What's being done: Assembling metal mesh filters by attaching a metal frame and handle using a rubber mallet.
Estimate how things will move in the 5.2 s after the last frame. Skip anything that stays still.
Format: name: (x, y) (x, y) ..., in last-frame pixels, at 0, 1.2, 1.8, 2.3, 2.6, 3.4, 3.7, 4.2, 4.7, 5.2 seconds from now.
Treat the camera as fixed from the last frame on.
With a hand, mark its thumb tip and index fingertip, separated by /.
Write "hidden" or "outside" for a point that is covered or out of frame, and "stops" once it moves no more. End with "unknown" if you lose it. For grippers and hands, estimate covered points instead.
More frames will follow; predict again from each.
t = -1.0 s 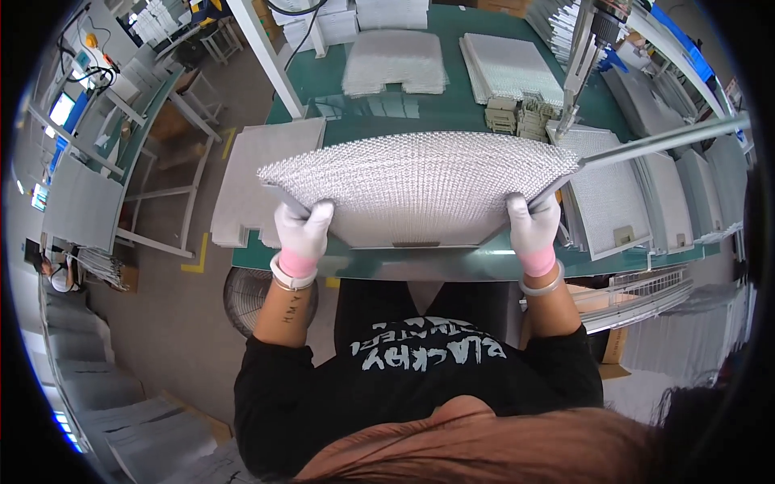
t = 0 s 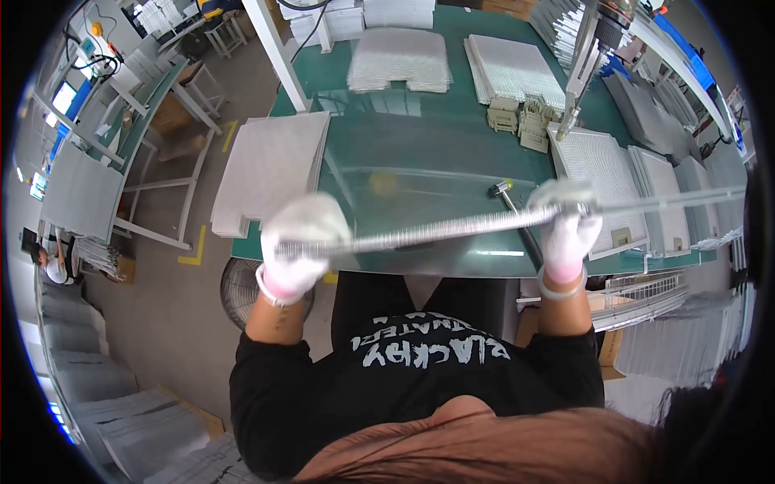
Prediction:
metal mesh filter with frame: (436, 230) (424, 324) (426, 321) (422, 256) (404, 190) (414, 188) (414, 190) (412, 184) (409, 191) (397, 203)
left hand: (327, 268)/(336, 248) (345, 265)/(352, 255) (448, 258)/(463, 239) (269, 310)/(313, 269) (289, 171)/(284, 160) (303, 175)/(299, 160) (303, 172)/(301, 158) (306, 169)/(304, 155) (318, 173)/(314, 158) (343, 178)/(317, 158)
right hand: (561, 208)/(554, 203) (557, 354)/(544, 325) (547, 335)/(543, 323) (537, 221)/(532, 224) (507, 151)/(510, 145) (532, 157)/(522, 111) (538, 152)/(515, 110) (538, 148)/(517, 110) (506, 167)/(502, 149) (462, 170)/(423, 158)

